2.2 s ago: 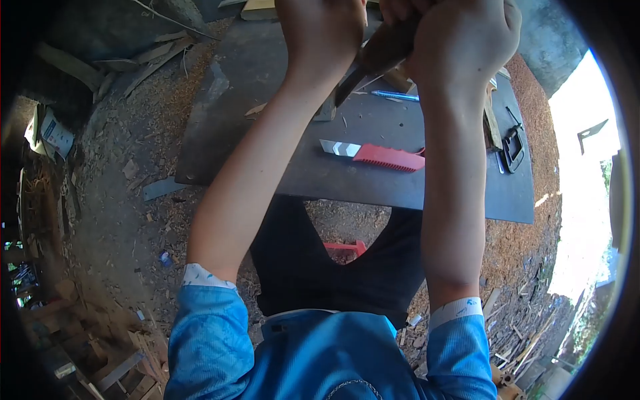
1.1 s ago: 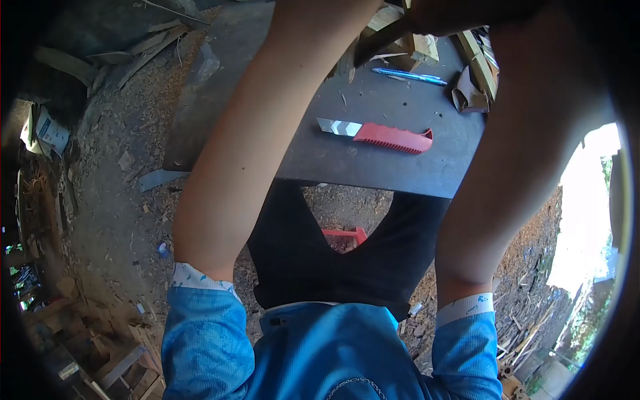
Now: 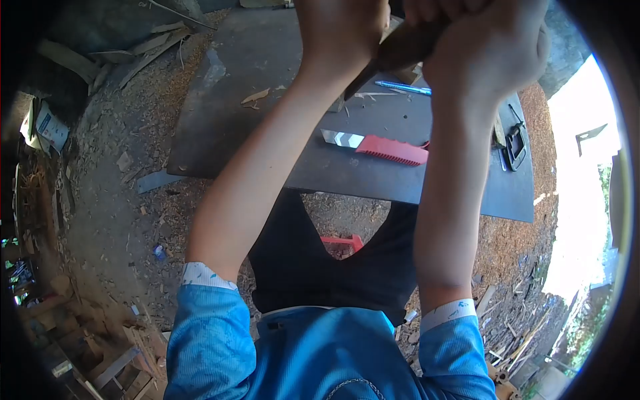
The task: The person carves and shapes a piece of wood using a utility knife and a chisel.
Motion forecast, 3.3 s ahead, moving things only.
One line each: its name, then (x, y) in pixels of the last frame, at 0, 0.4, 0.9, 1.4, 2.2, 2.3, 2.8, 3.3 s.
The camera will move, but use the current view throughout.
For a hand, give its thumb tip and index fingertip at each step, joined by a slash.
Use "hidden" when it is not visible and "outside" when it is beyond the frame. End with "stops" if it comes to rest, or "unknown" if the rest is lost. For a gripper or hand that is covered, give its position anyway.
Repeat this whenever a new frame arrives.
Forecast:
wooden-handled chisel: (408, 45) (442, 27) (393, 38) (461, 61) (414, 59) (420, 58) (402, 49) (441, 31)

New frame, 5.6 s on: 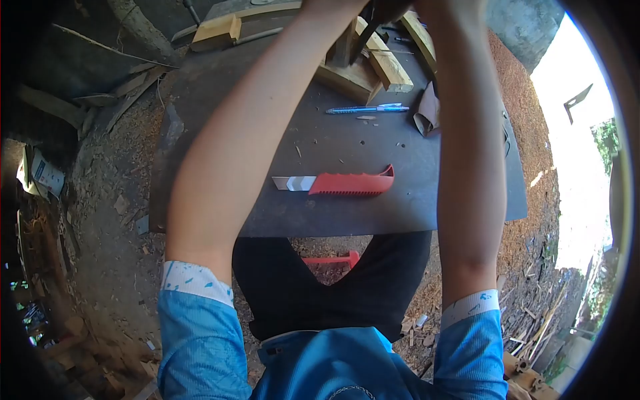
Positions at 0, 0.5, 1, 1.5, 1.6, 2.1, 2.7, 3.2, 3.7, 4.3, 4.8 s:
wooden-handled chisel: (382, 15) (449, 32) (436, 49) (454, 84) (443, 90) (353, 117) (269, 99) (295, 85) (238, 110) (227, 106) (228, 99)
rough dark brown wood piece: (343, 45) (251, 55) hidden hidden hidden (230, 112) (227, 123) (234, 123) (226, 147) (219, 147) (230, 150)
thick rectangular wooden block: (350, 74) (350, 74) (346, 67) (275, 136) (273, 146) stops
left hand: outside outside (331, 86)/(355, 29) (264, 169)/(259, 85) (248, 146)/(231, 71) outside outside/(232, 3) outside outside/(221, 3) unknown

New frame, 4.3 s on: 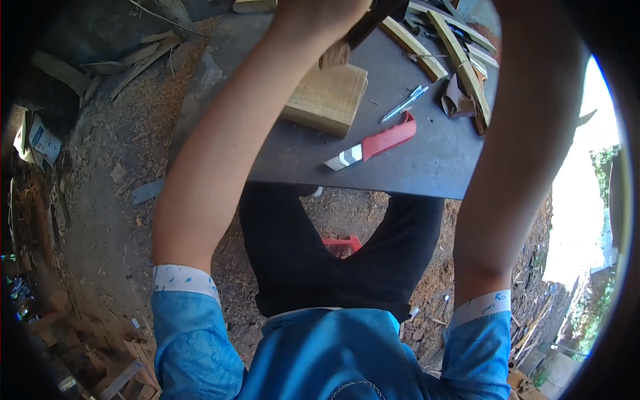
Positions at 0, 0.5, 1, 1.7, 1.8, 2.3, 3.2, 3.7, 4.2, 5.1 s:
wooden-handled chisel: (380, 14) (412, 4) (419, 4) outside outside outside outside outside outside outside
rough dark brown wood piece: (336, 52) (345, 57) (352, 46) outside outside outside outside outside outside (352, 1)
long thick curved wooden stick: (461, 64) (461, 64) hidden hidden hidden (462, 65) (543, 25) (536, 7) (543, 24) (535, 51)

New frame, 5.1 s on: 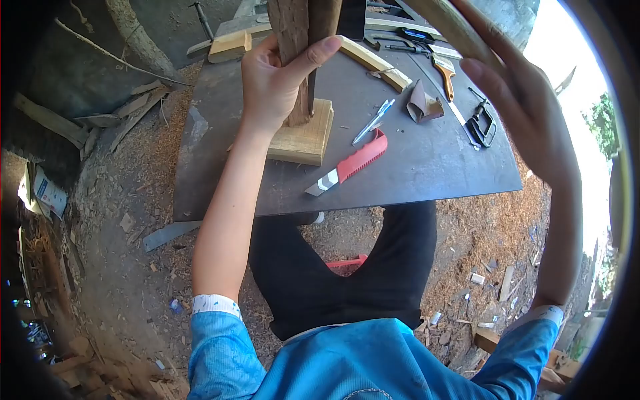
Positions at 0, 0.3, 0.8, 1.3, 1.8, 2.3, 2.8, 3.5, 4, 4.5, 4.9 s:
wooden-handled chisel: (321, 28) (324, 33) (322, 37) (319, 41) (316, 65) (312, 76) (312, 84) hidden hidden hidden hidden
rough dark brown wood piece: (293, 48) (296, 52) (295, 54) (292, 57) (296, 74) (295, 91) (299, 96) stops
long thick curved wooden stick: (462, 35) (567, 57) (568, 64) (506, 45) (407, 104) stops
left hand: (334, 48)/(323, 41) (336, 52)/(325, 43) (336, 51)/(323, 48) (334, 48)/(323, 50) (345, 49)/(333, 46) (286, 12)/(325, 24) (284, 27)/(328, 40) (279, 25)/(325, 27) (281, 31)/(327, 28) stops
right hand: (493, 55)/(481, 19) (532, 50)/(526, 16) (545, 35)/(543, 10) (496, 69)/(500, 47) (399, 76)/(405, 45) outside outside unknown

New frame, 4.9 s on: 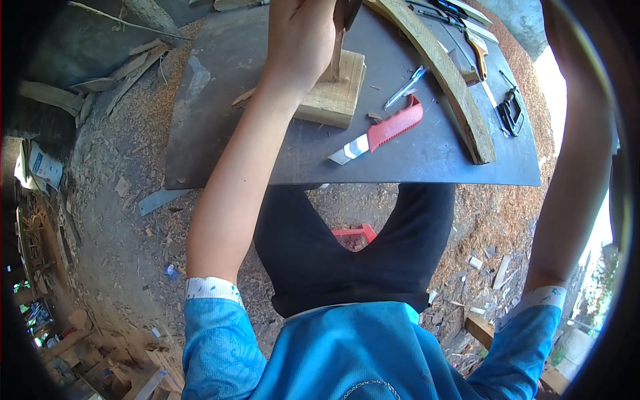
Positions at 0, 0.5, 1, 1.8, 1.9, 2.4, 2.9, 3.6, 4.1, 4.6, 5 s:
wooden-handled chisel: hidden hidden outside outside outside outside outside outside (420, 3) (420, 9) (419, 17)
rough dark brown wood piece: (337, 40) (339, 39) outside outside outside outside outside outside (364, 23) (377, 39) (372, 34)
long thick curved wooden stick: (446, 72) (446, 72) (446, 72) (446, 72) (451, 78) hidden hidden hidden hidden (590, 91) hidden
left hand: outside outside outside outside outside outside (402, 20)/(392, 12) (398, 9)/(392, 5) outside outside outside

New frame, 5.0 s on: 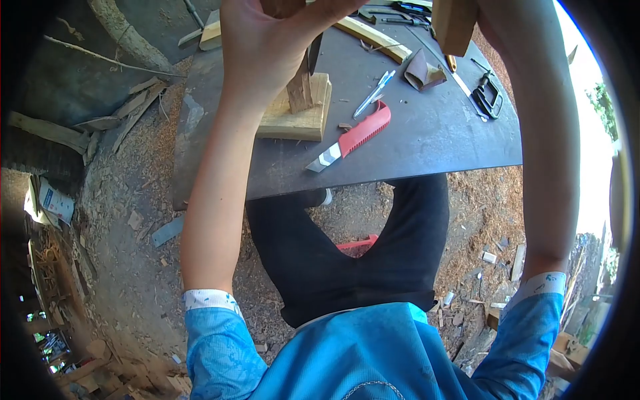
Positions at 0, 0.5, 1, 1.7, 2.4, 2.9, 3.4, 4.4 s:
wooden-handled chisel: (317, 40) (320, 11) (319, 29) (317, 19) outside outside outside (299, 10)
rough dark brown wood piece: (298, 62) (288, 19) (289, 33) (293, 62) (282, 4) outside (271, 55) (263, 79)
long thick curved wooden stick: (454, 22) outside (459, 2) outside hidden hidden outside (304, 4)

